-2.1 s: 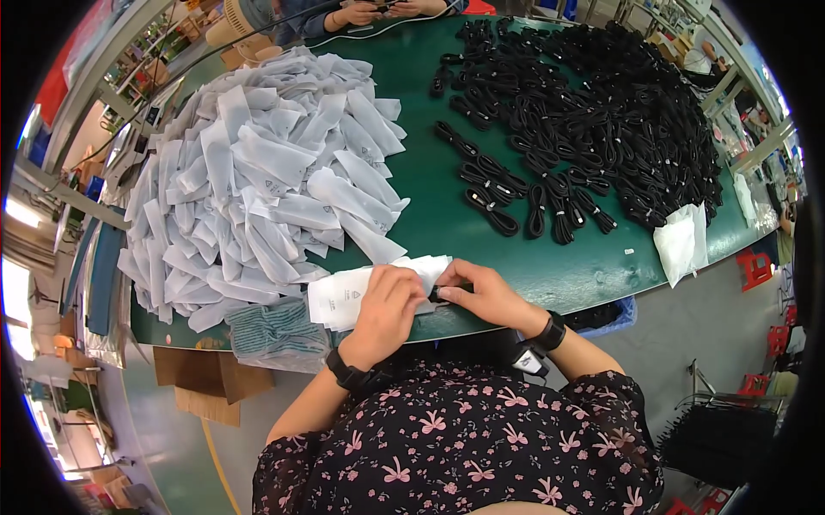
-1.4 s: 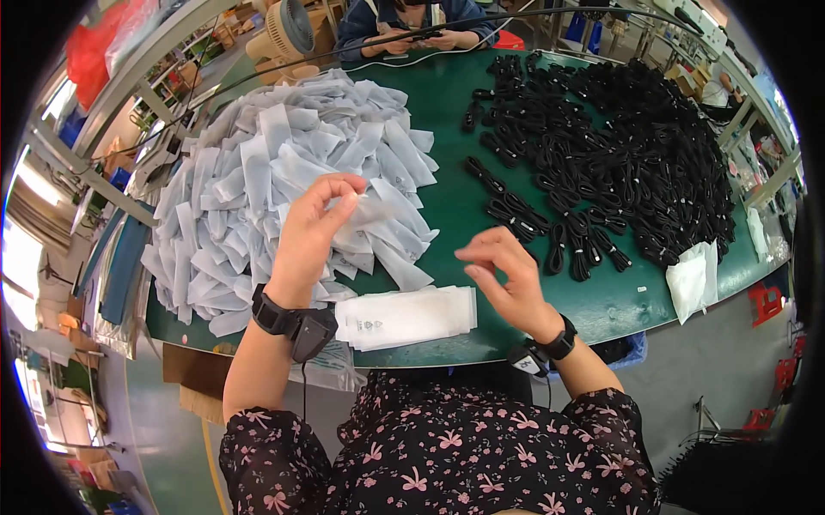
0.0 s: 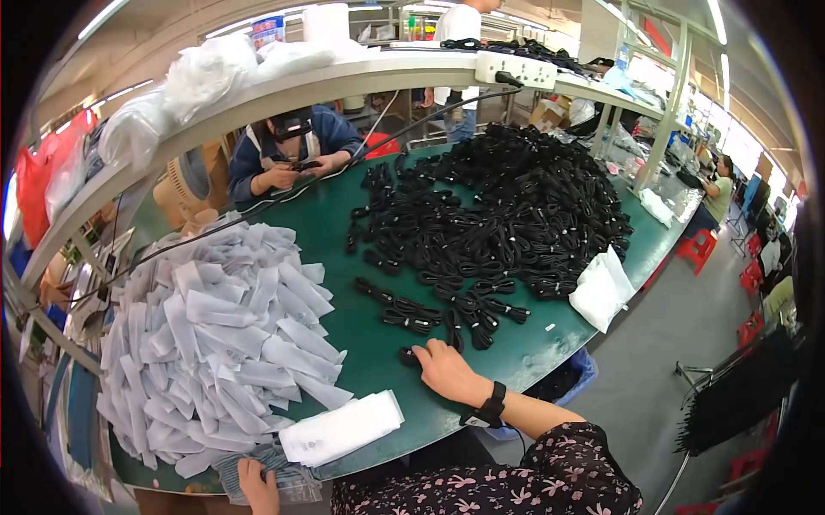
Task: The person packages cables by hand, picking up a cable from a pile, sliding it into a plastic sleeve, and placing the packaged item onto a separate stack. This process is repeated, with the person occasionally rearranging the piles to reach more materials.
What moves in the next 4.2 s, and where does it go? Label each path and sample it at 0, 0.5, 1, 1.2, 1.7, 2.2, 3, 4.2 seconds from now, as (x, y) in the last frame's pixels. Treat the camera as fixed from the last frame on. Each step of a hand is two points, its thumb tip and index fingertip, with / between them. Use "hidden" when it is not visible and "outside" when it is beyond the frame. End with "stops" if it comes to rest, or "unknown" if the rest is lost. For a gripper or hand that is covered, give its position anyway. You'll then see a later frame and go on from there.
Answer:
coiled black cable: (412, 357) (412, 356) (395, 396) (387, 410) (380, 402) (354, 375) hidden hidden
translucent white plastic sleeve: (342, 429) (342, 429) (340, 420) (339, 419) (341, 400) (342, 391) (387, 437) (372, 399)
left hand: (266, 471)/(261, 469) (321, 436)/(318, 425) (370, 420)/(366, 415) (366, 422)/(362, 419) (368, 412)/(364, 409) (342, 373)/(341, 374) (383, 382)/(379, 371) (378, 418)/(361, 404)
right hand: (430, 364)/(421, 345) (425, 364)/(416, 342) (411, 403)/(397, 385) (409, 417)/(393, 402) (390, 408)/(381, 392) (374, 387)/(363, 368) (360, 349)/(360, 350) (401, 381)/(402, 378)

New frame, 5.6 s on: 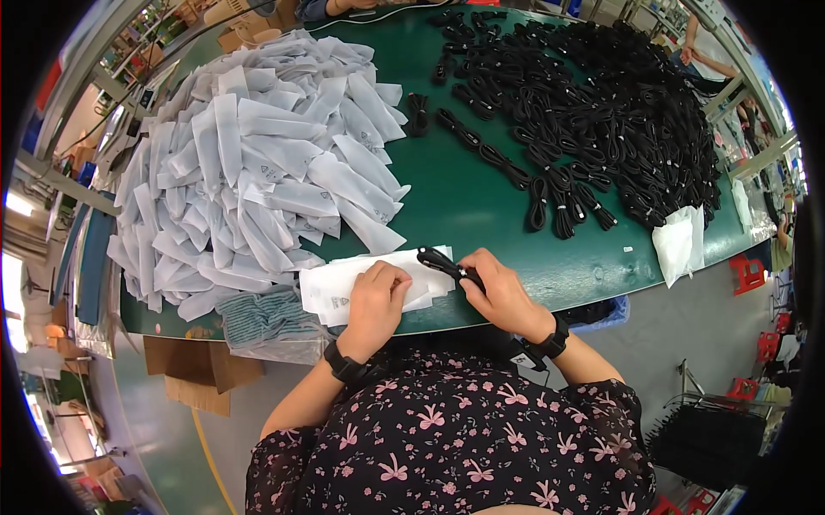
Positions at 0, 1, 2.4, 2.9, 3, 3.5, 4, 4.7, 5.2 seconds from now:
coiled black cable: (450, 267) (448, 292) (449, 295) (397, 230) hidden hidden hidden hidden hidden
coiled black cable: (458, 129) (458, 129) (458, 129) (458, 129) (458, 129) hidden hidden (462, 198) (451, 247)
coiled black cable: (416, 115) (416, 115) (416, 115) (416, 115) (416, 115) (410, 118) (431, 115) (447, 136) (447, 136)
translucent white plastic sleeve: (374, 283) (375, 281) (377, 279) (384, 252) (371, 211) (353, 116) stops
left hand: (406, 285)/(401, 282) (398, 293)/(400, 287) (406, 286)/(404, 283) (377, 218)/(380, 216) (345, 182)/(352, 184) (364, 248)/(390, 202) (359, 196)/(378, 167) (410, 288)/(405, 275) (408, 284)/(403, 274)
right hand: (465, 282)/(466, 265) (457, 289)/(453, 294) (448, 291)/(441, 290) (417, 253)/(412, 222) (412, 215)/(412, 181) (405, 126)/(411, 95) (441, 161)/(441, 131) (480, 212)/(475, 196) (464, 249)/(457, 242)

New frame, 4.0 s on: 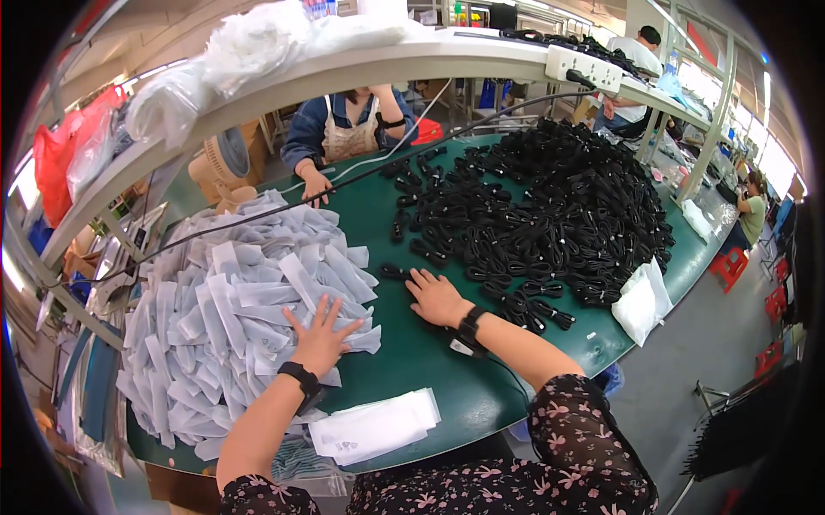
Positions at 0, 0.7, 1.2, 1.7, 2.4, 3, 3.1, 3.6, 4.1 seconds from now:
coiled black cable: hidden (435, 340) (433, 384) (431, 397) (426, 417) (430, 404) (429, 412) (428, 422) (434, 392)
coiled black cable: (397, 273) (412, 295) stops
left hand: (348, 352)/(360, 325) (405, 423)/(399, 414) (403, 420)/(397, 413) (394, 415)/(388, 411) (392, 425)/(390, 422) (381, 420)/(377, 418) (383, 419)/(381, 418) (393, 423)/(393, 421) (371, 415)/(367, 414)
right hand: (413, 310)/(408, 282) (452, 350)/(446, 337) (444, 384)/(437, 380) (440, 404)/(435, 392) (432, 414)/(428, 408) (438, 405)/(436, 408) (436, 407)/(434, 413) (430, 418)/(431, 424) (440, 406)/(441, 402)

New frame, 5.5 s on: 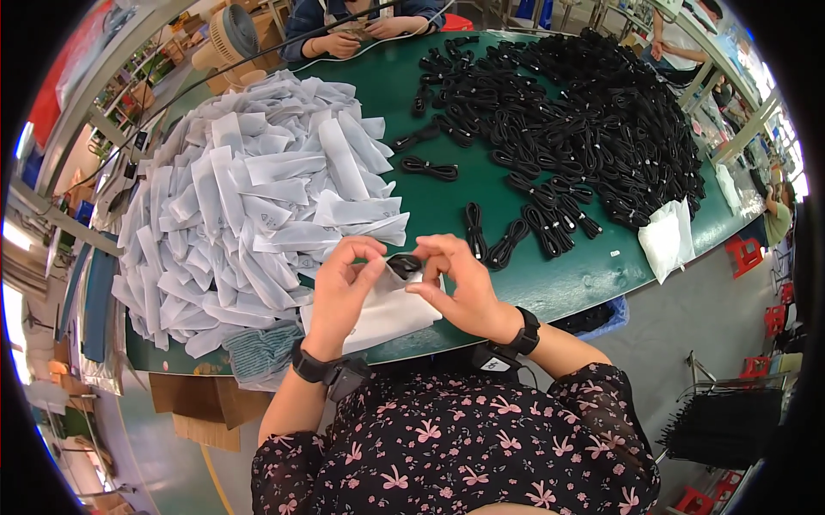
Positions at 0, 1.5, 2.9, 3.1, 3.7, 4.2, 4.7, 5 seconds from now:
coiled black cable: (476, 230) (428, 292) hidden hidden hidden hidden hidden hidden
coiled black cable: (429, 169) (429, 169) (421, 166) (430, 168) (427, 285) (435, 312) hidden hidden
coiled black cable: (507, 243) (507, 243) (507, 243) (507, 243) (507, 243) (507, 243) (507, 243) (491, 251)
translucent white plastic sleeve: (392, 281) (340, 234) stops
translucent white plastic sleeve: (384, 322) (365, 309) (312, 178) (345, 186) stops
translucent white plastic sleeve: hidden hidden (378, 305) (372, 305) (371, 309) (369, 308) (406, 291) (330, 208)
left hand: (381, 263)/(378, 266) (399, 307)/(394, 303) (316, 208)/(314, 202) (383, 301)/(379, 289) (383, 307)/(380, 305) (395, 311)/(395, 308) (387, 275)/(387, 275) (281, 203)/(284, 196)
right hand: (410, 292)/(415, 250) (446, 304)/(436, 280) (436, 183)/(431, 161) (440, 194)/(439, 175) (445, 295)/(444, 277) (433, 314)/(427, 302) (427, 303)/(416, 276) (463, 252)/(462, 226)

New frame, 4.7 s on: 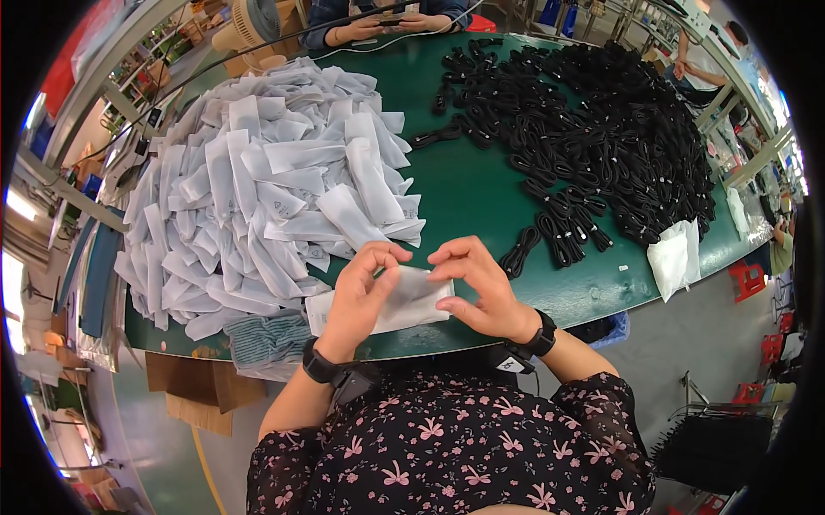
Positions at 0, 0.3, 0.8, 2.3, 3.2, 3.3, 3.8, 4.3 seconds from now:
coiled black cable: (520, 251) (503, 257) (477, 266) hidden hidden hidden hidden hidden
coiled black cable: hidden hidden hidden hidden hidden hidden (461, 121) (477, 151)
translucent white plastic sleeve: (415, 288) (344, 198) (348, 201) hidden hidden hidden hidden hidden
translucent white plastic sleeve: hidden (387, 303) (380, 302) (374, 218) (296, 107) (296, 107) (296, 107) hidden
left hand: (398, 271)/(398, 270) (295, 190)/(300, 182) (406, 311)/(400, 302) (341, 192)/(347, 192) (385, 268)/(404, 220) (387, 265)/(403, 219) (396, 213)/(398, 174) (389, 189)/(394, 154)
right hand: (436, 302)/(428, 274) (476, 254)/(476, 227) (491, 279)/(496, 268) (432, 256)/(427, 233) (392, 132)/(384, 115) (409, 127)/(409, 109) (439, 164)/(451, 139) (464, 194)/(469, 168)

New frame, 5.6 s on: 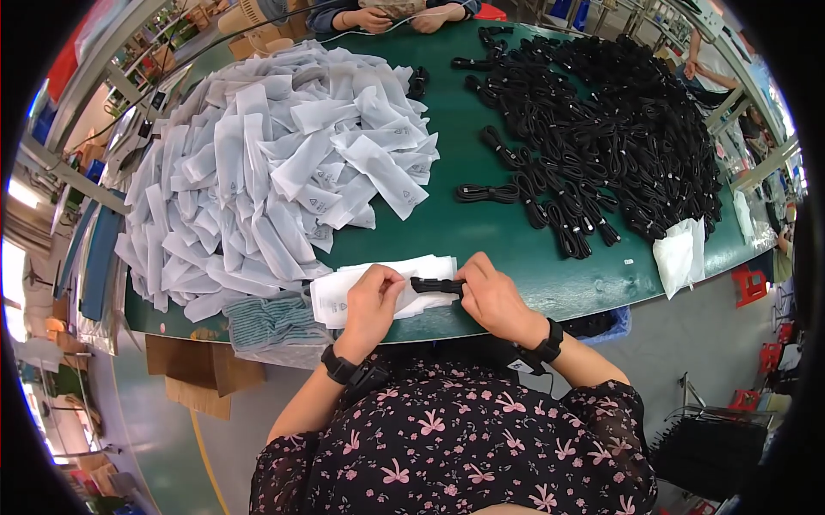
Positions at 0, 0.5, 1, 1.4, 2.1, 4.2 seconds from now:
coiled black cable: (486, 193) (486, 193) (482, 199) (434, 273) (426, 281) hidden
coiled black cable: (530, 201) (530, 201) (530, 201) (530, 201) (530, 201) (444, 259)
translucent white plastic sleeve: (383, 288) (409, 275) (376, 167) stops
translucent white plastic sleeve: hidden hidden (403, 287) (383, 291) (409, 284) (367, 189)
translucent white plastic sleeve: hidden hidden hidden hidden (336, 299) (409, 290)
left hand: (400, 286)/(397, 283) (410, 265)/(408, 260) (383, 259)/(382, 242) (399, 297)/(395, 292) (411, 280)/(407, 275) (409, 268)/(406, 266)
right hand: (466, 281)/(461, 276) (441, 280)/(434, 260) (498, 211)/(490, 192) (460, 287)/(444, 264) (437, 292)/(427, 272) (443, 280)/(440, 259)

